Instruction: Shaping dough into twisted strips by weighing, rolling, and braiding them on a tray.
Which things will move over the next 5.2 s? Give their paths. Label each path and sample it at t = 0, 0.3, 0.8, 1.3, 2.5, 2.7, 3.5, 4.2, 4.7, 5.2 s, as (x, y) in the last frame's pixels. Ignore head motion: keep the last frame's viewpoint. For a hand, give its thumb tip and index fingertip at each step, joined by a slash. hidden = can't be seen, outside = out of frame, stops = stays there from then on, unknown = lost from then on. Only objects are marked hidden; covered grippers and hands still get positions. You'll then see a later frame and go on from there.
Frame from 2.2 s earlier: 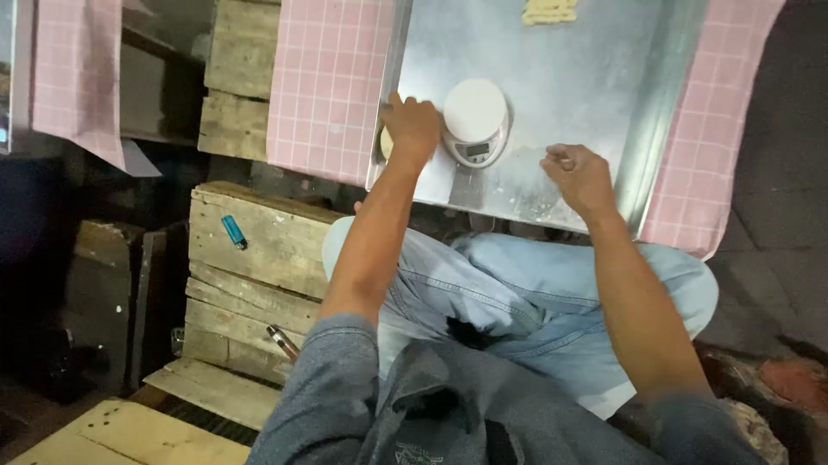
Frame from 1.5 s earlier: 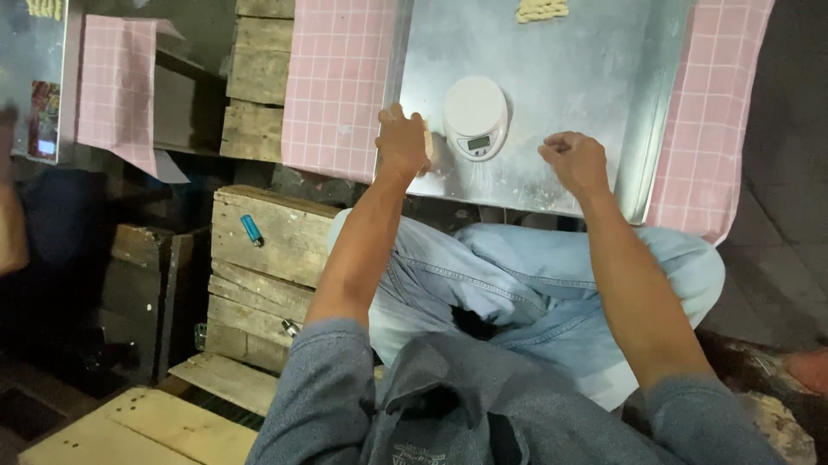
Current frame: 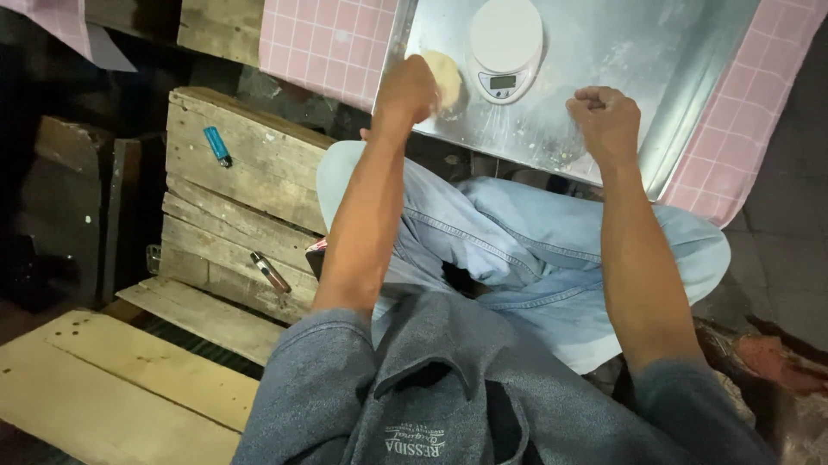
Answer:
large lump of dough: (439, 81) (444, 99) (430, 101) stops
small piece of dough: hidden hidden (505, 36) (555, 69) (552, 60) (558, 60) (562, 55) (564, 61) hidden hidden
left hand: (427, 92)/(421, 96) (458, 82)/(456, 87) (497, 44)/(511, 31) (538, 68)/(542, 58) (546, 54)/(542, 57) (546, 52)/(548, 60) (554, 51)/(552, 54) (556, 52)/(557, 60) (591, 77)/(604, 102) (581, 46)/(589, 16)
right hand: (573, 105)/(579, 97) (576, 106)/(582, 97) (572, 106)/(578, 99) (556, 75)/(568, 45) (560, 65)/(560, 52) (551, 69)/(561, 49) (575, 55)/(580, 49) (570, 66)/(576, 46) (626, 49)/outside (594, 68)/(618, 35)

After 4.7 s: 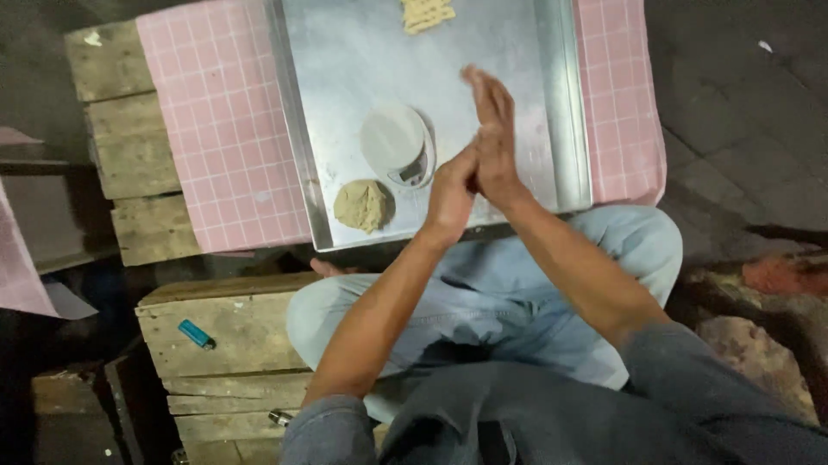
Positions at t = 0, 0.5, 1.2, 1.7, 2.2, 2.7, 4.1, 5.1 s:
left hand: (475, 145)/(499, 154) (450, 132)/(446, 96) (491, 147)/(457, 102) (493, 215)/(489, 219) (484, 209)/(485, 220) (494, 220)/(492, 224) (492, 222)/(488, 226) (491, 231)/(481, 214)
right hand: (484, 129)/(471, 74) (471, 143)/(477, 101) (498, 149)/(473, 136) (448, 92)/(473, 50) (457, 150)/(477, 108) (440, 74)/(466, 25) (431, 81)/(455, 26) (473, 46)/(475, 45)

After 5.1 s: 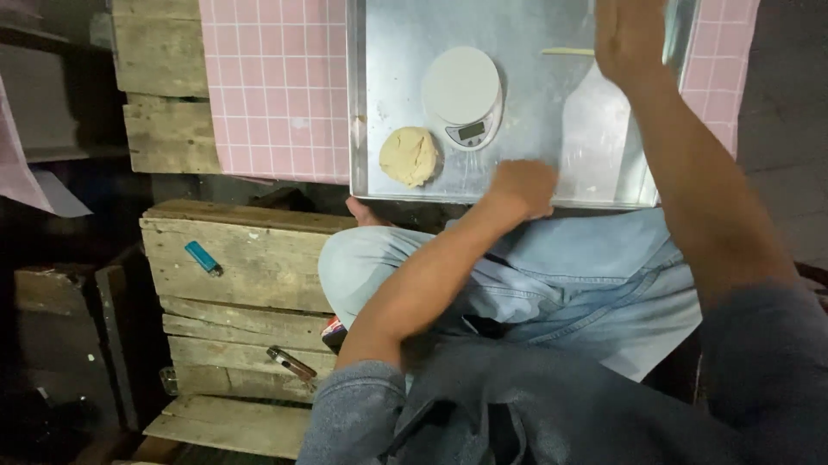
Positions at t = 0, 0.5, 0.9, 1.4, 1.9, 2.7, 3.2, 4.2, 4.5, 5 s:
small piece of dough: (572, 52) (578, 62) (583, 69) (588, 81) (584, 93) (587, 94) (587, 62) (591, 68) (576, 63) (600, 69)
left hand: (543, 210)/(536, 191) (573, 79)/(579, 35) (562, 120)/(568, 71) (551, 123)/(574, 65) (550, 138)/(559, 83) (547, 115)/(563, 70) (557, 67)/(566, 49) (555, 91)/(568, 46) (544, 72)/(553, 58) (573, 93)/(573, 71)
right hand: outside (585, 79)/(599, 37) (584, 113)/(603, 75) (584, 107)/(608, 65) (587, 136)/(610, 94) (605, 119)/(611, 84) (606, 65)/(608, 56) (586, 100)/(616, 61) (602, 89)/(596, 87) (615, 62)/(607, 58)

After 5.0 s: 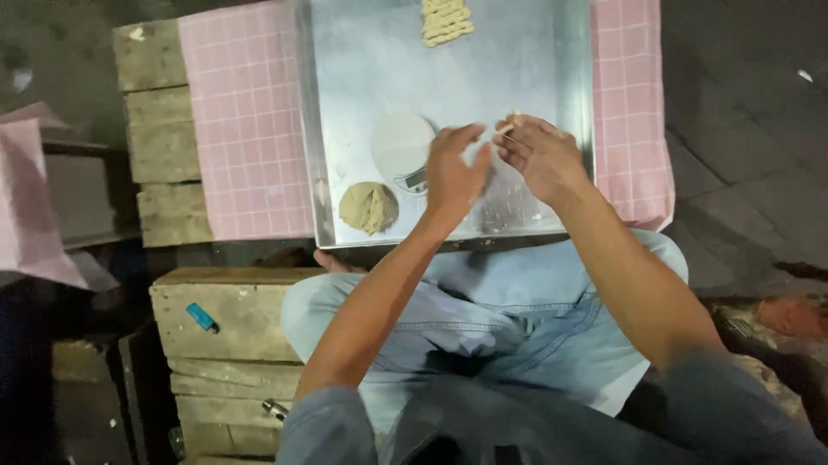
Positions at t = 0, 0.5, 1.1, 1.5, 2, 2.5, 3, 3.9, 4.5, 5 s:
small piece of dough: (507, 127) (455, 127) (442, 117) (444, 116) (449, 121) (447, 114) (442, 114) (439, 112) (440, 110) (441, 119)
left hand: (489, 149)/(484, 131) (438, 129)/(450, 127) (439, 121)/(444, 117) (447, 126)/(445, 117) (441, 122)/(453, 128) (445, 125)/(449, 115) (443, 124)/(437, 110) (440, 121)/(443, 114) (440, 123)/(442, 111) (431, 120)/(432, 107)
right hand: (516, 119)/(513, 116) (478, 116)/(468, 114) (457, 128)/(453, 122) (454, 145)/(451, 143) (455, 132)/(453, 131) (455, 129)/(455, 120) (452, 134)/(454, 117) (453, 133)/(452, 118) (455, 138)/(447, 108) (458, 131)/(455, 119)

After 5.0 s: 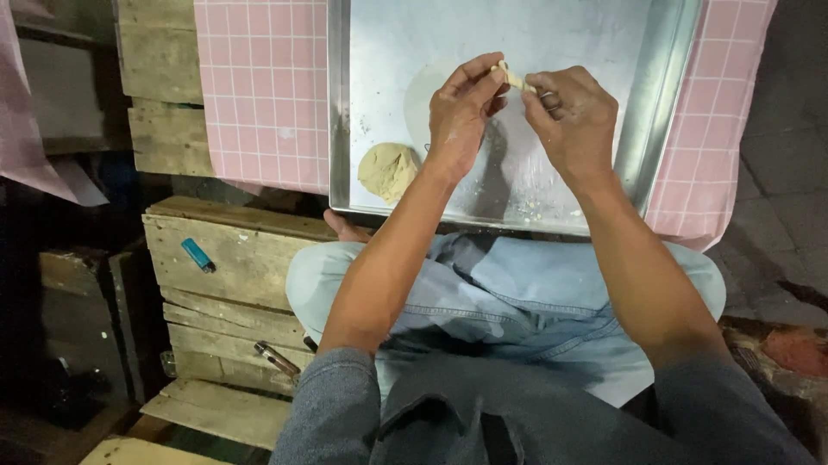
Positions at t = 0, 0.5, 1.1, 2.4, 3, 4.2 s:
large lump of dough: (388, 172) (388, 172) (388, 172) (388, 172) (407, 171) hidden
small piece of dough: (515, 80) (521, 80) (534, 75) outside outside outside
left hand: (497, 77)/(500, 59) (497, 77)/(500, 63) (496, 82)/(497, 62) (414, 43)/(416, 26) (400, 152)/(393, 133) (405, 178)/(409, 179)
right hand: (527, 97)/(529, 82) (541, 92)/(542, 78) (560, 84)/(566, 69) (500, 25)/outside (550, 150)/(545, 137) (403, 191)/(413, 181)

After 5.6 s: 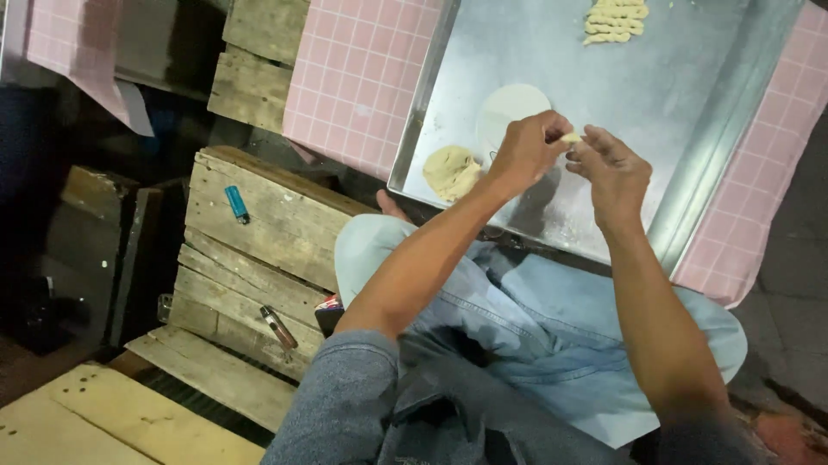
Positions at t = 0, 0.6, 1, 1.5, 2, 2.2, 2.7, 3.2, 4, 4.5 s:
small piece of dough: (571, 138) (588, 138) (586, 138) (583, 133) (582, 140) (580, 138) (576, 144) (577, 136) (527, 113) (590, 135)
left hand: (566, 144)/(568, 131) (579, 132)/(579, 135) (572, 140)/(573, 138) (577, 142)/(574, 128) (573, 125)/(575, 142) (583, 128)/(580, 136) (567, 134)/(568, 144) (589, 135)/(584, 127) (521, 120)/(527, 109) (585, 140)/(584, 127)
right hand: (580, 147)/(590, 130) (591, 142)/(595, 132) (584, 140)/(590, 127) (583, 145)/(594, 128) (577, 146)/(589, 135) (578, 147)/(585, 136) (578, 149)/(586, 135) (575, 143)/(583, 132) (594, 127)/(601, 114) (594, 144)/(598, 134)

